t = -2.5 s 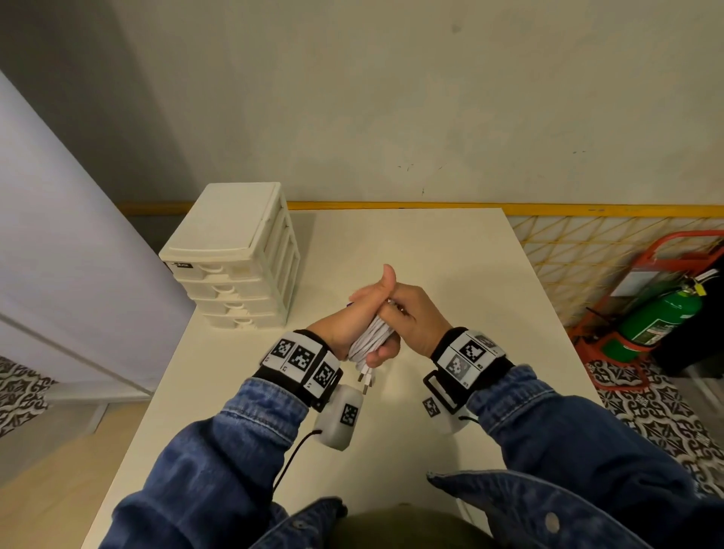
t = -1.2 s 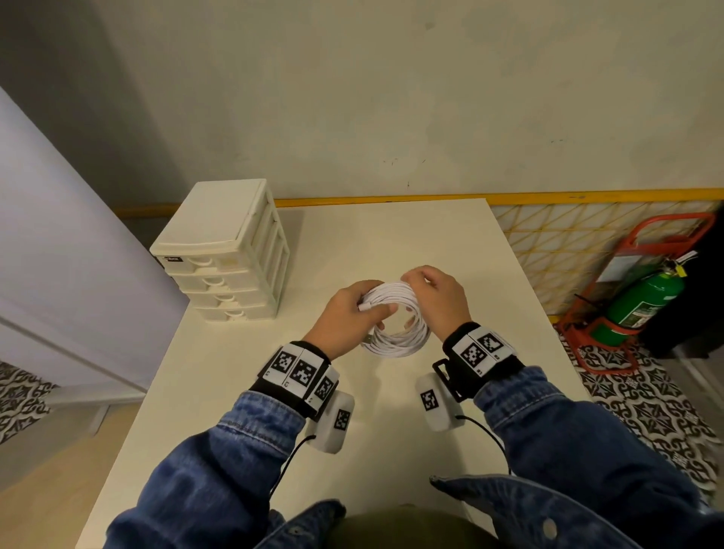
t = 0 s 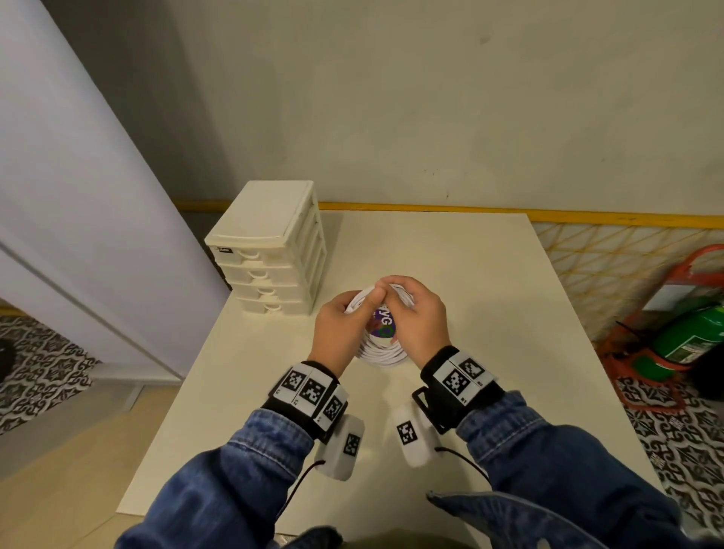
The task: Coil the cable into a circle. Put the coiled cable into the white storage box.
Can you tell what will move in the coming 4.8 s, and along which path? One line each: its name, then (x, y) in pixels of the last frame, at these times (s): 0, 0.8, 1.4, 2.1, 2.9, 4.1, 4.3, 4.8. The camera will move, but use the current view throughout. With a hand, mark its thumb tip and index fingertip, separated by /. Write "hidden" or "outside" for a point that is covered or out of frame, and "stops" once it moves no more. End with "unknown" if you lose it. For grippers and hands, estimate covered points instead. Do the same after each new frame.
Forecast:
white coiled cable: (381, 326) (223, 294) (214, 243) (226, 249) (227, 247) (258, 317) (264, 321) (269, 328)
translucent white plastic drawer: (275, 307) (275, 307) (275, 307) (268, 306) (261, 325) (254, 328) stops
left hand: (379, 288)/(380, 303) (222, 257)/(231, 262) (216, 204)/(217, 218) (231, 212)/(223, 228) (229, 212)/(210, 227) (260, 284)/(257, 310) (265, 290)/(259, 306) (266, 303)/(260, 311)
right hand: (383, 287)/(380, 287) (243, 260)/(239, 260) (274, 314)/(279, 313) (270, 306)/(263, 317) (248, 352)/(249, 363) (270, 303)/(279, 295) (277, 309)/(279, 297) (281, 318)/(284, 311)

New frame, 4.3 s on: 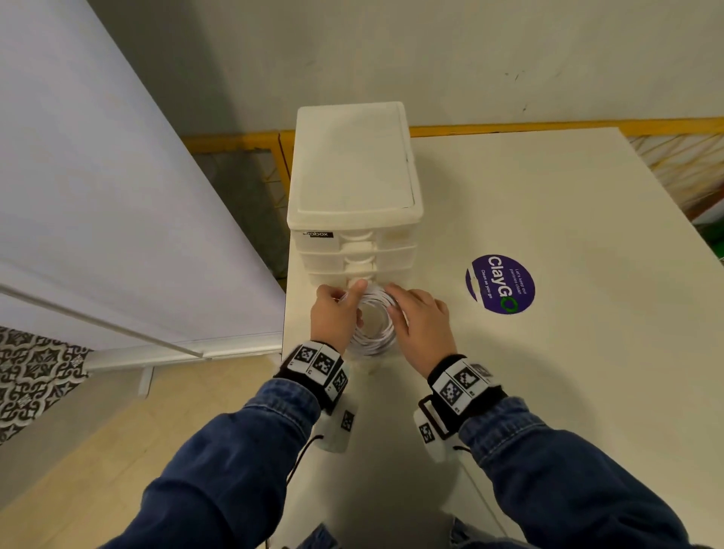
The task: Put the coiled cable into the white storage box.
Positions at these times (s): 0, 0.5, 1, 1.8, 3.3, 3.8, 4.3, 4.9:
white coiled cable: (371, 320) (373, 324) (369, 318) (368, 315) (364, 299) (367, 294) hidden hidden
translucent white plastic drawer: (368, 333) (368, 333) (368, 333) (368, 333) (366, 309) (366, 303) (366, 289) (366, 284)
left hand: (363, 277)/(350, 296) (364, 293)/(349, 301) (350, 302)/(350, 303) (349, 301)/(341, 307) (334, 197)/(295, 172) stops
right hand: (392, 305)/(384, 285) (389, 311)/(383, 298) (369, 338)/(385, 291) (368, 352)/(385, 293) (373, 323)/(392, 307) (383, 314)/(414, 268) (377, 297)/(405, 258) (367, 293)/(408, 256)

